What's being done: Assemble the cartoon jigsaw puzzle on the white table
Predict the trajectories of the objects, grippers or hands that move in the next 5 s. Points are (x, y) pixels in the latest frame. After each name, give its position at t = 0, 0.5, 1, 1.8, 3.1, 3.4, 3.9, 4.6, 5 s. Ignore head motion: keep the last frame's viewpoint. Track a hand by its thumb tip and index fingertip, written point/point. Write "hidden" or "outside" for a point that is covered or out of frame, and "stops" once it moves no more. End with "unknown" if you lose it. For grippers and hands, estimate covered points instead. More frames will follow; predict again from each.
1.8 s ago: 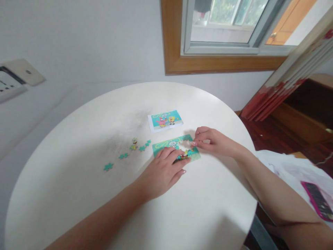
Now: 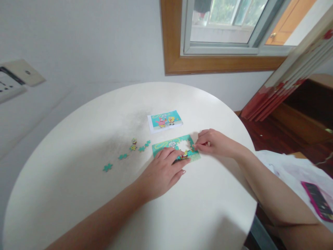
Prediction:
teal jigsaw piece: (147, 144) (147, 144) (147, 144) (147, 144) (148, 138) (165, 140) (186, 140) stops
left hand: (183, 171)/(190, 162) (183, 172)/(190, 162) (184, 174)/(190, 162) (178, 180)/(176, 180) (142, 139)/(144, 140) (160, 146)/(163, 147) (189, 179)/(196, 163) stops
right hand: (196, 147)/(203, 154) (194, 147)/(200, 154) (193, 142)/(196, 149) (151, 146)/(144, 144) (150, 137)/(150, 140) (164, 135)/(168, 138) (189, 145)/(192, 146) (187, 145)/(189, 146) (186, 147)/(187, 145)

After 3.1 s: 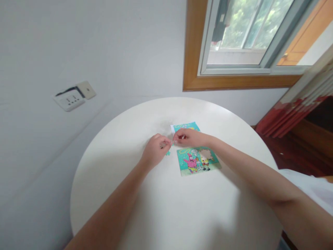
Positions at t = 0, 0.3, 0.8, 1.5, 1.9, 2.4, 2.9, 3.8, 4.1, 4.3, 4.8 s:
teal jigsaw piece: (174, 143) (191, 146) (207, 148) (207, 148) (207, 149) (211, 150) stops
left hand: (170, 144)/(170, 145) (187, 150)/(189, 151) (212, 183)/(218, 169) stops
right hand: (176, 142)/(176, 145) (191, 140)/(193, 144) (210, 152)/(213, 153) (208, 152)/(210, 153) (207, 154)/(208, 152) (215, 150)/(222, 157) (214, 149)/(220, 156) (213, 149)/(218, 156) (214, 147)/(216, 154) (215, 151)/(220, 157) (213, 152)/(216, 159)

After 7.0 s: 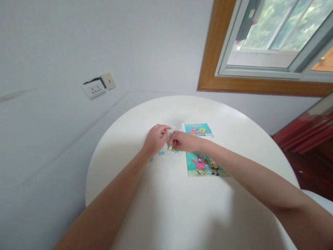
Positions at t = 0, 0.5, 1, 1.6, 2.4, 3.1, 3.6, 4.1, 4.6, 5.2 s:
yellow SpongeBob jigsaw piece: (171, 148) (172, 148) (197, 146) (215, 161) stops
left hand: (166, 132)/(170, 130) (168, 147)/(166, 150) (192, 147)/(193, 146) (206, 174)/(216, 170) stops
right hand: (173, 150)/(170, 147) (174, 150)/(172, 147) (200, 147)/(198, 144) (214, 156)/(213, 157) (217, 153)/(215, 154) (217, 153)/(212, 154) (214, 155)/(211, 156) (216, 157)/(213, 158) (219, 154)/(214, 154) (221, 155)/(216, 156)

